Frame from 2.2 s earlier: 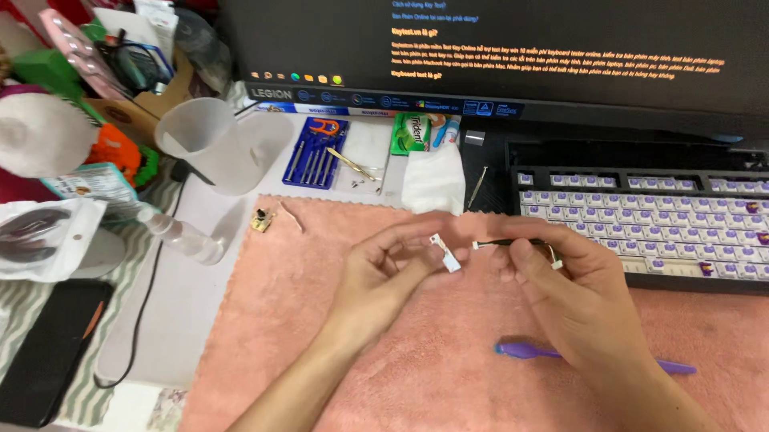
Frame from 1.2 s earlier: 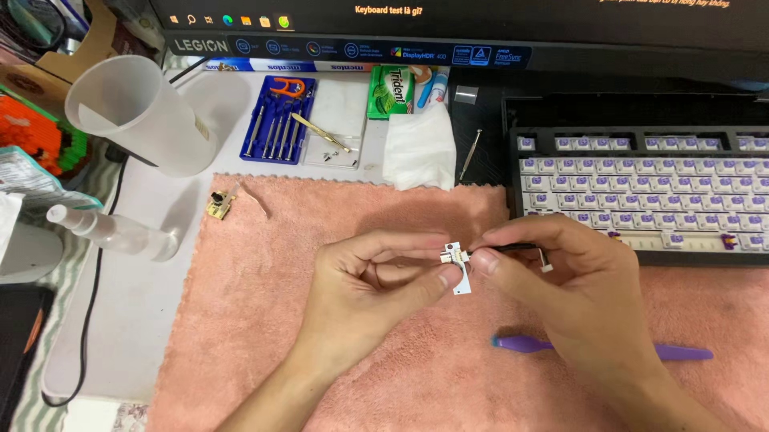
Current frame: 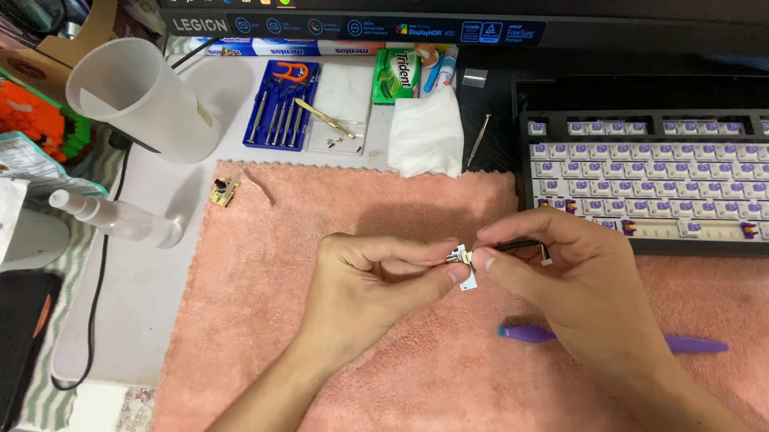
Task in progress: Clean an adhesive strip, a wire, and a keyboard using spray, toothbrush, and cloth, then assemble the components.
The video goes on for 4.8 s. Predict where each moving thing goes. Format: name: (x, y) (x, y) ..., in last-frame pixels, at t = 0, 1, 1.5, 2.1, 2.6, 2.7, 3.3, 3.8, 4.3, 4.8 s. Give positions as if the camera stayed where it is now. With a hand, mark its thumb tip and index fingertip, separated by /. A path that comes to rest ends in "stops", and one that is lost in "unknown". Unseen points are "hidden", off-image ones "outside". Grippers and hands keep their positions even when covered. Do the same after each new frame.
small white USB circuit board: (464, 265) (462, 267) (442, 244) (442, 241) (441, 242) (441, 241) (445, 238) (452, 250) (450, 245) (455, 252)
short black cable with white connectors: (517, 245) (517, 248) (521, 240) (509, 250) (509, 247) (513, 249) (503, 250) (511, 264) (509, 248) (515, 248)
left hand: (459, 277)/(456, 251) (458, 284)/(453, 258) (442, 258)/(438, 222) (442, 258)/(440, 220) (441, 255)/(439, 220) (442, 256)/(439, 220) (443, 259)/(445, 216) (457, 272)/(457, 237) (454, 268)/(451, 233) (457, 273)/(453, 242)
right hand: (479, 257)/(480, 240) (478, 264)/(482, 245) (488, 244)/(474, 232) (478, 259)/(469, 246) (480, 250)/(468, 236) (478, 249)/(465, 238) (475, 256)/(466, 248) (470, 268)/(485, 230) (474, 257)/(465, 245) (478, 255)/(471, 255)

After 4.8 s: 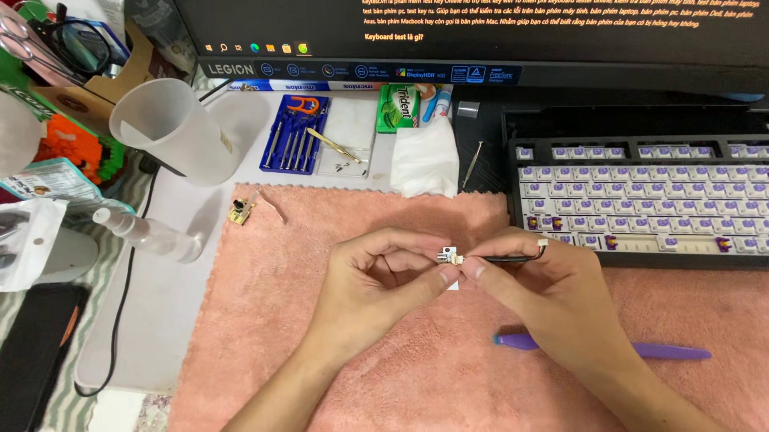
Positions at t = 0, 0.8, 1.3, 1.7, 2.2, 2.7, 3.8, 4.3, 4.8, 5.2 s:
small white USB circuit board: (449, 260) (451, 264) (452, 268) (454, 272) (453, 274) (474, 286) (455, 318) (438, 277) (438, 257) (467, 251)
short black cable with white connectors: (505, 258) (505, 260) (506, 264) (505, 269) (502, 269) (510, 250) (451, 260) (494, 285) (462, 307) (466, 298)
left hand: (451, 279)/(447, 251) (453, 282)/(442, 262) (452, 284)/(444, 270) (453, 290)/(447, 275) (454, 291)/(446, 281) (455, 297)/(462, 239) (460, 336)/(443, 315) (430, 277)/(435, 237) (424, 259)/(430, 220) (424, 247)/(435, 221)
right hand: (472, 265)/(465, 265) (471, 267)/(465, 270) (470, 269)/(464, 271) (470, 272)/(462, 278) (464, 275)/(456, 279) (481, 269)/(475, 277) (466, 326)/(468, 321) (475, 303)/(455, 296) (461, 287)/(439, 323) (461, 292)/(459, 301)

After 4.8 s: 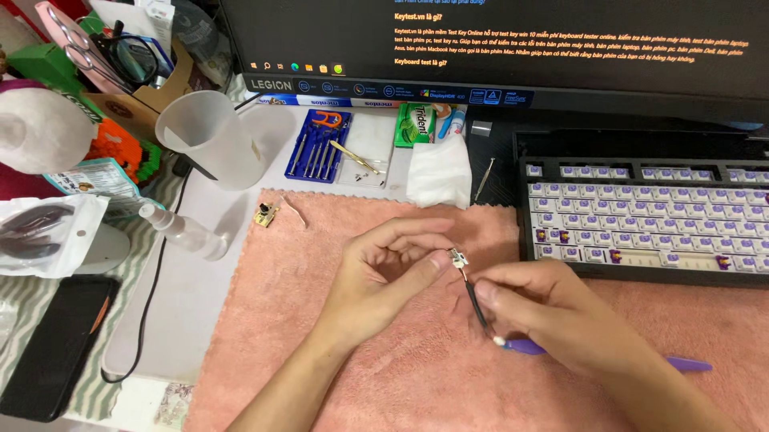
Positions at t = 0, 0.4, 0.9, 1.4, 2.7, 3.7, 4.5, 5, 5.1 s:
small white USB circuit board: (458, 258) (482, 257) (482, 255) (476, 269) (423, 239) (406, 252) (406, 252) hidden hidden
short black cable with white connectors: (477, 306) (479, 301) (478, 303) (467, 291) (429, 279) (423, 284) stops
yellow and white rotary knob board: (264, 215) (264, 215) (264, 215) (264, 215) (264, 215) (271, 212) (315, 207) (474, 239) (469, 240)
white flat ribbon cable: (296, 211) (296, 211) (296, 211) (296, 211) (296, 211) hidden (332, 205) (489, 252) (487, 249)
left hand: (444, 260)/(450, 225) (444, 250)/(454, 226) (456, 280)/(459, 244) (452, 272)/(457, 241) (423, 237)/(427, 228) (261, 220)/(264, 192) (328, 217)/(330, 196) (484, 257)/(490, 231) (475, 259)/(484, 230)
right hand: (476, 289)/(454, 323) (475, 295)/(472, 304) (474, 293)/(471, 302) (474, 292)/(466, 311) (480, 271)/(472, 290) (468, 293)/(471, 303) (474, 294)/(476, 299) (511, 261)/(497, 234) (508, 255)/(500, 235)

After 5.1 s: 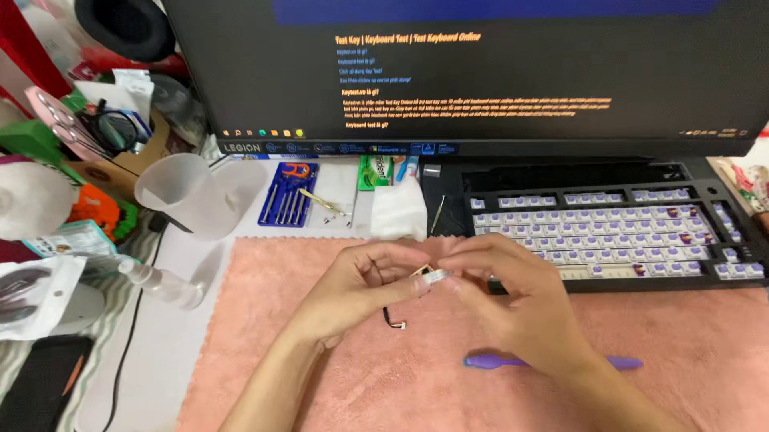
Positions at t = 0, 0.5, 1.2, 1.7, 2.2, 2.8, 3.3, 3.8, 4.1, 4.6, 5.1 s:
yellow and white rotary knob board: (423, 271) (405, 255) (404, 260) (424, 269) (434, 278) (433, 277) (426, 280) (432, 285) (429, 283) (415, 269) (421, 279)
white flat ribbon cable: (435, 277) (449, 263) (431, 283) (452, 257) (451, 280) (449, 308) hidden hidden hidden (445, 273) (437, 287)
left hand: (424, 287)/(431, 261) (398, 265)/(408, 236) (397, 261)/(412, 239) (407, 280)/(428, 261) (419, 278)/(434, 275) (434, 291)/(435, 284) (432, 288)/(426, 288) (436, 295)/(431, 294) (435, 291)/(430, 293) (418, 274)/(418, 277) (424, 284)/(424, 285)
right hand: (448, 280)/(439, 265) (453, 285)/(455, 280) (441, 294)/(435, 306) (460, 269)/(454, 256) (450, 274)/(438, 267) (459, 288)/(440, 285) (447, 285)/(440, 283) (451, 291)/(440, 293) (456, 291)/(442, 292) (460, 288)/(457, 262) (448, 296)/(452, 279)

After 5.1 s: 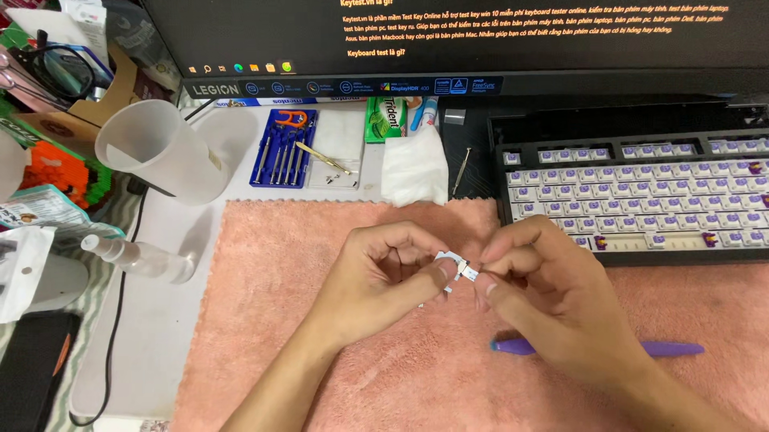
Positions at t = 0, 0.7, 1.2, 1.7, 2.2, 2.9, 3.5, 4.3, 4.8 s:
yellow and white rotary knob board: (452, 265) (456, 273) (455, 276) (456, 276) (455, 274) (471, 267) (468, 270) (473, 278) (478, 250)
white flat ribbon cable: (471, 275) (473, 279) (473, 280) (508, 283) (493, 245) (477, 221) (478, 224) (476, 230) (492, 224)
left hand: (453, 268)/(452, 269) (457, 280)/(459, 277) (460, 283)/(462, 281) (464, 285)/(463, 280) (467, 281)/(464, 267) (462, 276)/(461, 259) (463, 274)/(452, 260) (465, 277)/(457, 270) (462, 272)/(456, 250)
right hand: (484, 284)/(490, 263) (485, 286)/(492, 276) (484, 285)/(494, 276) (480, 280)/(480, 261) (481, 268)/(507, 228) (483, 257)/(497, 242) (476, 265)/(478, 263) (480, 270)/(483, 274) (484, 260)/(487, 250)

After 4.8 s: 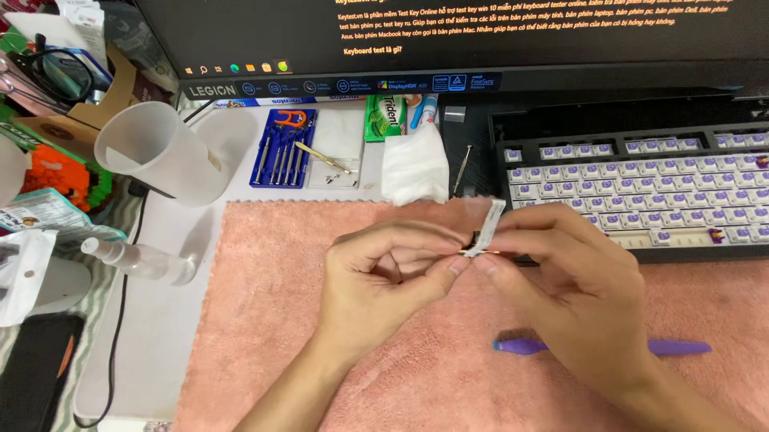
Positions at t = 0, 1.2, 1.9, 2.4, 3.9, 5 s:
white flat ribbon cable: (490, 223) (480, 328) (486, 328) (508, 221) (267, 269) (207, 209)
left hand: (460, 272)/(455, 250) (466, 282)/(455, 255) (466, 283)/(459, 256) (476, 283)/(461, 275) (234, 279)/(266, 245) (207, 250)/(183, 205)
right hand: (483, 259)/(487, 249) (491, 270)/(493, 270) (479, 274)/(487, 266) (497, 269)/(512, 249) (460, 291)/(446, 284) (370, 300)/(397, 303)

